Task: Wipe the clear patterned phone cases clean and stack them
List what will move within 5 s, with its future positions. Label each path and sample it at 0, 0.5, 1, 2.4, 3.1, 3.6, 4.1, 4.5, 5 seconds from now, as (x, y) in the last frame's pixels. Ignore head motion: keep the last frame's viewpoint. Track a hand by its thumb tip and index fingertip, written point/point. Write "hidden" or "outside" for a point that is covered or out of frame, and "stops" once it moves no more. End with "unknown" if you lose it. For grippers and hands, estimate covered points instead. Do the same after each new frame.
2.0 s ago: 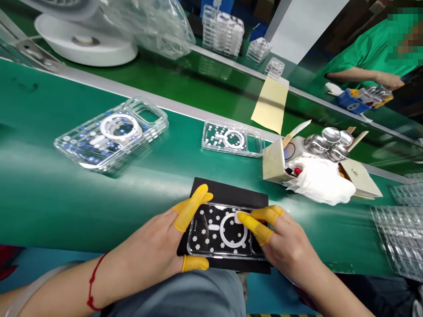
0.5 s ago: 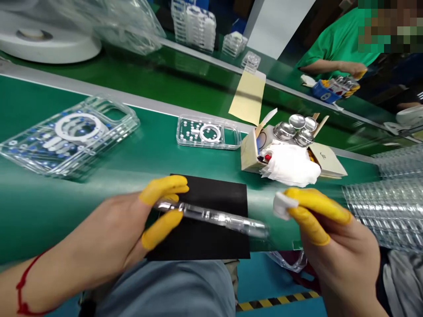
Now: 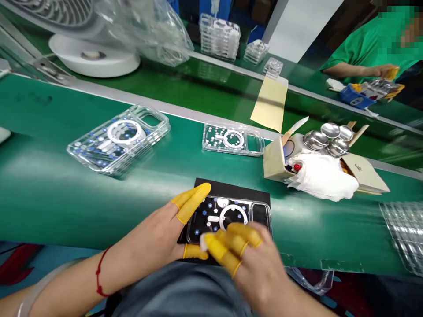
clear flower-patterned phone case: (229, 221) (229, 221) (228, 222) (221, 221) (219, 227) (121, 133) (124, 131) (114, 131) (114, 131)
clear flower-patterned phone case: (233, 139) (233, 139) (233, 139) (233, 139) (233, 139) (233, 139) (233, 139) (234, 137) (233, 224)
small white wipe: (204, 241) (221, 228) (235, 217) (235, 213) (278, 221) (291, 188) (302, 158) (310, 136) (258, 197)
left hand: (207, 251)/(209, 191) (204, 247)/(202, 183) (208, 247)/(212, 191) (208, 245)/(212, 194) (194, 250)/(197, 196) (114, 152)/(86, 120) (125, 150)/(93, 111) (218, 153)/(222, 121) (204, 246)/(223, 190)
right hand: (232, 235)/(212, 228) (208, 227)/(192, 223) (256, 225)/(235, 218) (250, 232)/(240, 231) (282, 226)/(281, 219) unknown

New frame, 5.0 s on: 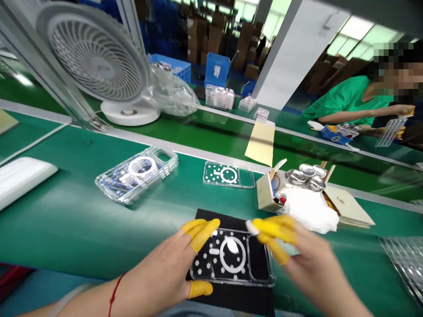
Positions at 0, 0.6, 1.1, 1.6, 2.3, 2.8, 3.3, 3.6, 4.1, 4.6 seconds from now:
clear flower-patterned phone case: (231, 256) (230, 255) (229, 253) (229, 253) (233, 252) (231, 252) (237, 254) (230, 235) (229, 248) (228, 248)
small white wipe: (252, 227) (233, 263) (197, 269) (222, 235) (245, 256) (233, 251) (282, 256) (272, 229) (231, 234) (234, 240)
left hand: (203, 283)/(221, 221) (207, 288)/(213, 223) (207, 289)/(212, 217) (211, 281)/(213, 222) (211, 278)/(214, 222) (210, 278)/(213, 224) (210, 262)/(216, 217) (221, 259)/(219, 210) (210, 276)/(212, 220) (207, 275)/(212, 223)
right hand: (267, 228)/(257, 222) (248, 257)/(232, 258) (216, 271)/(205, 271) (242, 238)/(229, 239) (262, 253)/(250, 262) (252, 249)/(247, 263) (296, 261)/(285, 252) (276, 227)/(270, 221) (248, 254)/(229, 244) (253, 259)/(232, 246)

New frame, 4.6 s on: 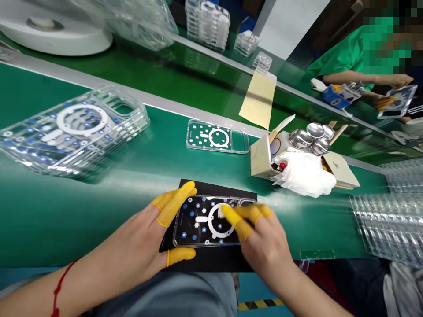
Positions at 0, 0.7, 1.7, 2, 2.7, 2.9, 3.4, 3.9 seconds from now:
clear flower-patterned phone case: (215, 221) (208, 226) (225, 225) (231, 227) (226, 228) (229, 227) (216, 237) (206, 247)
small white wipe: (221, 210) (184, 251) (225, 212) (240, 273) (233, 192) (233, 231) (274, 226) (257, 223)
left hand: (192, 246)/(196, 195) (193, 243)/(192, 190) (194, 246)/(196, 193) (198, 248)/(205, 195) (203, 246)/(207, 196) (204, 244)/(208, 195) (187, 253)/(189, 196) (185, 261)/(189, 205)
right hand: (242, 228)/(219, 217) (207, 242)/(187, 235) (244, 213)/(227, 208) (266, 278)/(244, 267) (246, 198)/(240, 219) (249, 239)/(245, 260) (277, 232)/(277, 226) (256, 237)/(253, 228)

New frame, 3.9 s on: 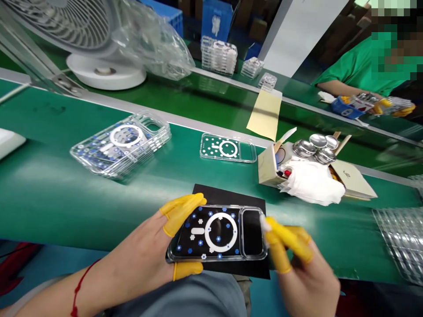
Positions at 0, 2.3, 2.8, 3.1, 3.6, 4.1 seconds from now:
clear flower-patterned phone case: (217, 233) (116, 137) stops
clear flower-patterned phone case: (228, 149) (227, 150) (227, 173) (226, 190) (225, 227) (226, 226)
small white wipe: (264, 225) (326, 152) (293, 138) (291, 143) (224, 226) (210, 240)
left hand: (198, 256)/(203, 204) (219, 156)/(222, 137) unknown
right hand: (264, 238)/(261, 230) (333, 163)/(320, 160) (301, 147)/(302, 147) (298, 157)/(289, 152) (229, 227)/(213, 224) (237, 232)/(222, 232)

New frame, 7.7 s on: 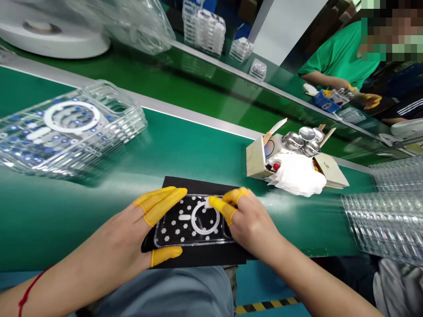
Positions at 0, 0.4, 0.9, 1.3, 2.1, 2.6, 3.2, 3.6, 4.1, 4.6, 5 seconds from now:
clear flower-patterned phone case: (200, 219) (200, 219) (201, 220) (200, 218) (206, 223) (206, 225) (206, 220) stops
small white wipe: (208, 203) (201, 201) (242, 229) (280, 196) (173, 234) (193, 216) (213, 196) (214, 197) (241, 243) (243, 250) (253, 246)
left hand: (177, 241)/(182, 196) (180, 240)/(182, 196) (178, 245)/(182, 193) (177, 207)/(183, 182) (185, 251)/(182, 189) (181, 249)/(171, 181) (186, 248)/(185, 193) (186, 246)/(185, 192) (191, 251)/(197, 194) stops
right hand: (232, 208)/(216, 205) (212, 210)/(206, 208) (255, 233)/(240, 235) (288, 200)/(284, 193) (199, 231)/(182, 221) (181, 227)/(166, 219) (232, 207)/(216, 201) (235, 204)/(214, 199) (254, 255)/(242, 242) (255, 263)/(245, 249) (264, 264)/(256, 251)

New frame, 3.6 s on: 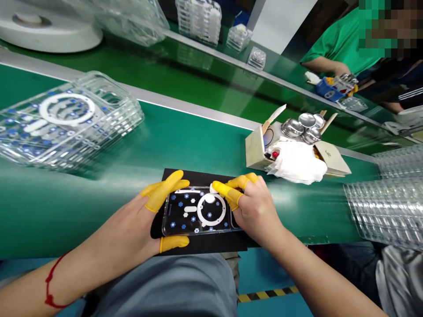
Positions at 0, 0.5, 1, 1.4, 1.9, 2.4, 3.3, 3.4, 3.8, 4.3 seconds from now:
small white wipe: (213, 188) (240, 230) (242, 237) (253, 233) (243, 164) (257, 194) (219, 170) (242, 170) (158, 236) (158, 230)
left hand: (187, 234)/(184, 183) (192, 239)/(195, 184) (192, 237)/(194, 183) (192, 237)/(193, 184) (179, 232)/(180, 185) (191, 246)/(187, 182) (191, 235)/(178, 172) (193, 239)/(185, 174) (170, 238)/(180, 188) (164, 236)/(179, 185)
right hand: (234, 194)/(214, 189) (254, 241)/(241, 229) (255, 249)/(245, 236) (263, 249)/(255, 238) (251, 170)/(245, 165) (257, 198)/(260, 191) (229, 180)/(227, 180) (252, 177)/(251, 172) (188, 236)/(172, 235) (177, 241)/(162, 241)

